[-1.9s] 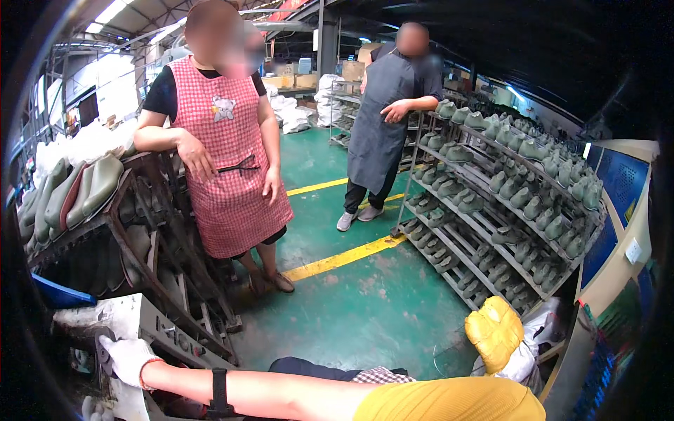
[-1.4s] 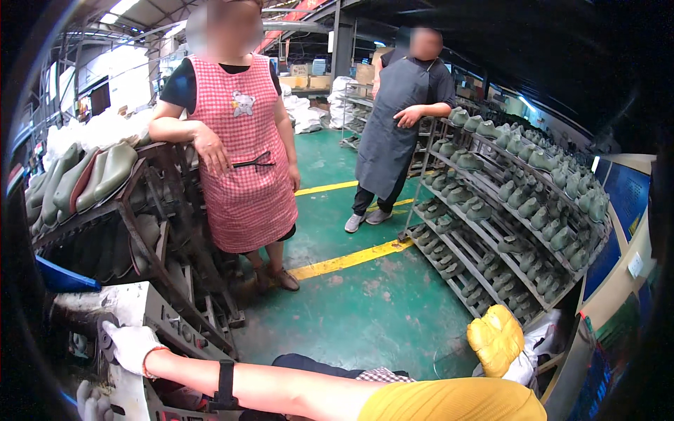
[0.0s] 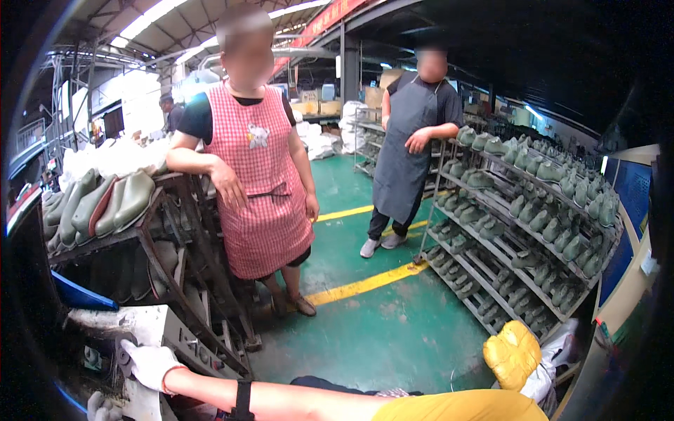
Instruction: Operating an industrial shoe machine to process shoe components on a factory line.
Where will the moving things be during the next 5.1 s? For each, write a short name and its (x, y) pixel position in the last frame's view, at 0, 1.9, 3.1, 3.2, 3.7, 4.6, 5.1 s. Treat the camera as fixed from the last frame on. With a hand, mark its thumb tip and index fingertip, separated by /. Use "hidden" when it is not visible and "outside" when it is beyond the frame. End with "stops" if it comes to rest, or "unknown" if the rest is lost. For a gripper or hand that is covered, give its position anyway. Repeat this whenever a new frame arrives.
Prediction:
left hand: (103, 405)/(99, 391) (121, 414)/(117, 401) outside/(141, 414) stops

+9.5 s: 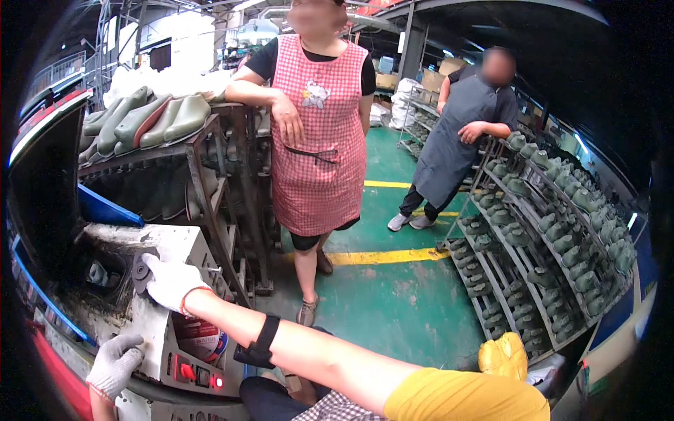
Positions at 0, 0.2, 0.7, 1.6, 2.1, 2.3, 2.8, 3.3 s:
left hand: (136, 355)/(138, 345) (137, 354)/(138, 344) (138, 350)/(139, 340) (138, 349)/(138, 341) (139, 350)/(140, 340) (136, 350)/(139, 339) (133, 349)/(135, 339) (109, 350)/(108, 333)

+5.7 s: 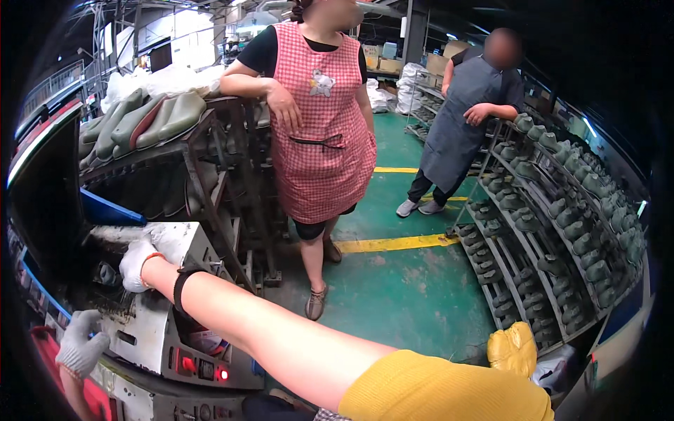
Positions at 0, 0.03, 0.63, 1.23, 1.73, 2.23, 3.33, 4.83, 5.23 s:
left hand: (98, 341)/(92, 320) (100, 341)/(95, 320) (73, 304)/(79, 290) (114, 339)/(110, 329) (112, 333)/(111, 324) (113, 330)/(112, 320) (106, 341)/(108, 331) (119, 349)/(115, 333) (121, 350)/(118, 334)
right hand: (134, 280)/(135, 276) (133, 278)/(136, 274) (132, 276)/(137, 267) (127, 272)/(127, 269) (148, 290)/(140, 265) (162, 275)/(155, 252) (164, 279)/(148, 253) (157, 279)/(150, 248) (158, 296)/(149, 259)

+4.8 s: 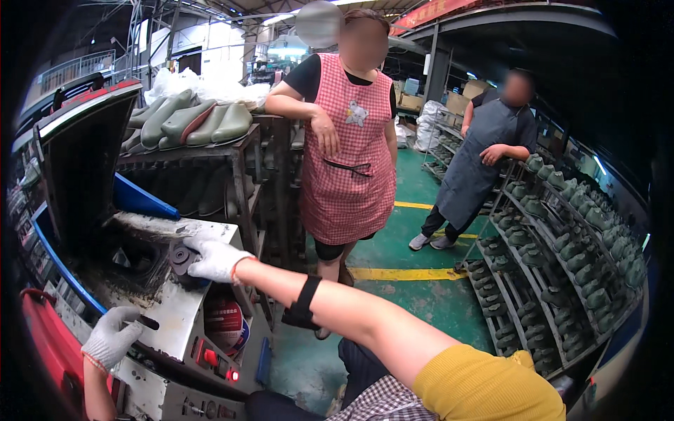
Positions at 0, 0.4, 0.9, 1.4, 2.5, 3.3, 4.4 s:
left hand: (135, 330)/(132, 315) (138, 331)/(137, 316) (141, 332)/(138, 316) (142, 334)/(141, 322) (142, 335)/(147, 325) (145, 343)/(146, 329) (147, 344)/(148, 330)
right hand: (192, 269)/(187, 239) (190, 285)/(185, 249) (204, 267)/(190, 240) (184, 244)/(189, 226) (177, 277)/(176, 255) (175, 252)/(189, 239) (176, 249)/(190, 250)

